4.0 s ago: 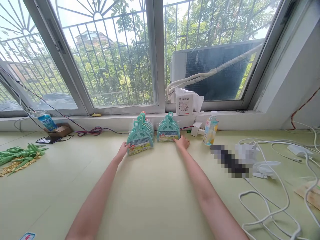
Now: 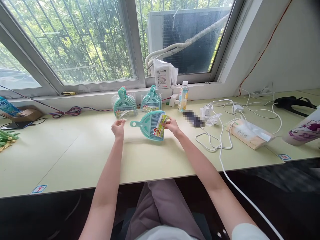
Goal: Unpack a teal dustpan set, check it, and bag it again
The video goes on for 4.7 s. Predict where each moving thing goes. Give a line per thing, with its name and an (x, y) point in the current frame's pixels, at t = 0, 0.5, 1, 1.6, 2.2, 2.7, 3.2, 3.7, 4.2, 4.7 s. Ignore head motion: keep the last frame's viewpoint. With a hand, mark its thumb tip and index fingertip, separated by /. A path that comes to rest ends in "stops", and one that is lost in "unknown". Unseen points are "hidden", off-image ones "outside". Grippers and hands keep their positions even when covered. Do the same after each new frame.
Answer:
teal dustpan: (151, 125) (156, 117) (151, 123) (155, 127) (154, 134) (142, 131) (142, 131) (166, 132) stops
small teal hand brush: (151, 124) (156, 116) (152, 124) (154, 131) (159, 131) (176, 132) (176, 133) (167, 130) stops
clear plastic bag: (122, 117) (103, 131) stops
colorful paper label card: (161, 125) (164, 121) (180, 117) (220, 137) stops
left hand: (124, 121)/(123, 122) (129, 119)/(124, 116) (144, 124)/(145, 123) (149, 125)/(151, 125) (148, 123)/(152, 127) (129, 125)/(130, 128) (131, 127)/(131, 131) (158, 136)/(160, 136) (150, 133)/(151, 124) (148, 133)/(153, 131)
right hand: (159, 124)/(163, 120) (163, 120)/(168, 117) (184, 117)/(178, 117) (155, 124)/(158, 123) (161, 121)/(163, 123) (174, 123)/(176, 124) (173, 127)/(175, 126) (164, 127)/(164, 128) (164, 129)/(164, 128) (160, 130)/(160, 130)

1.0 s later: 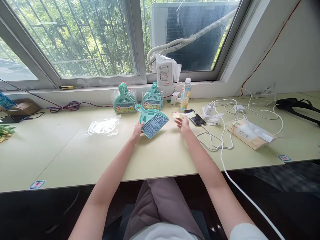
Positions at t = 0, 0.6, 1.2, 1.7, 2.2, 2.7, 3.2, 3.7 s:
teal dustpan: (151, 121) (156, 125) (155, 131) (143, 128) (143, 128) (167, 130) stops
small teal hand brush: (153, 122) (155, 129) (160, 129) (177, 131) (177, 131) (168, 128) stops
colorful paper label card: (182, 115) (222, 136) stops
left hand: (144, 121)/(146, 120) (150, 123)/(152, 122) (149, 121)/(153, 124) (129, 122)/(130, 125) (131, 124)/(132, 128) (158, 134)/(161, 134) (150, 130)/(152, 122) (149, 130)/(154, 129)
right hand: (186, 116)/(179, 115) (156, 121)/(159, 120) (162, 118)/(164, 121) (175, 122)/(177, 122) (174, 125)/(176, 124) (165, 125)/(165, 126) (165, 127)/(165, 126) (161, 128)/(161, 128)

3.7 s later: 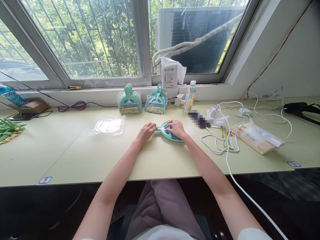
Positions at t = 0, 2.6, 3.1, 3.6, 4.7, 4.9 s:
teal dustpan: (170, 132) (152, 121) (151, 123) (151, 123) (159, 126) (162, 128)
small teal hand brush: (171, 131) (153, 121) (152, 123) (152, 123) (159, 128) (158, 132)
colorful paper label card: (227, 139) (227, 139) (225, 137) (223, 136) (178, 120) (159, 128)
left hand: (153, 131)/(158, 130) (149, 123)/(146, 119) (146, 123)/(145, 121) (147, 123)/(145, 121) (152, 132)/(153, 124) (154, 132)/(156, 126)

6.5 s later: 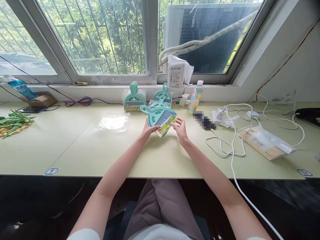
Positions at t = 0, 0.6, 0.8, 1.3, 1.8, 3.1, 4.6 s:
teal dustpan: (159, 118) (161, 119) (160, 119) (164, 125) (161, 121) stops
small teal hand brush: (161, 118) (162, 119) (160, 118) (164, 125) (161, 120) (161, 119) (162, 117)
left hand: (160, 127)/(155, 116) (162, 127)/(156, 117) (158, 122)/(154, 117) (164, 129)/(161, 122) (161, 127)/(157, 118) (160, 126)/(158, 118) (153, 119)/(153, 115)
right hand: (171, 122)/(175, 118) (177, 120)/(178, 120) (174, 120)/(174, 121) (175, 121)/(176, 122) (176, 120)/(181, 117) (168, 125)/(167, 123) (168, 125)/(169, 123)

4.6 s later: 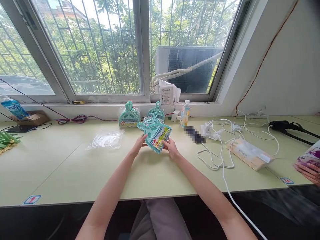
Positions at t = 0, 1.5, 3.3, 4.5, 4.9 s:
teal dustpan: (156, 135) (162, 134) (158, 134) stops
clear plastic bag: (106, 140) (136, 132) (138, 126) (150, 126) (152, 128)
left hand: (148, 135)/(148, 132) (125, 137)/(132, 137) (128, 132)/(126, 131) (147, 136)/(148, 131) (152, 139)/(154, 138)

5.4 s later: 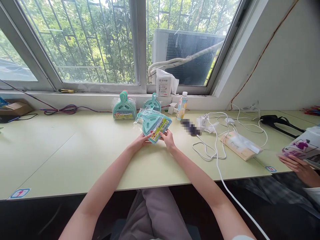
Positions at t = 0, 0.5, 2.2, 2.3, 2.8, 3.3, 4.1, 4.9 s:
teal dustpan: (155, 125) (157, 123) (149, 128) (154, 124) (156, 124) (157, 126) (158, 126) (156, 125)
clear plastic bag: (149, 120) (151, 119) (148, 126) (153, 123) (154, 123) stops
left hand: (152, 134)/(154, 132) (151, 130)/(153, 128) (143, 124)/(152, 126) (138, 123)/(151, 126) (153, 133)/(150, 128) (155, 135)/(150, 127) (155, 136)/(150, 127) (152, 135)/(150, 127)
right hand: (158, 131)/(161, 129) (159, 130)/(162, 129) (156, 135)/(155, 132) (158, 132)/(159, 130) (159, 133)/(159, 131) (167, 128)/(163, 129) (169, 127)/(163, 129) (160, 134)/(158, 130)

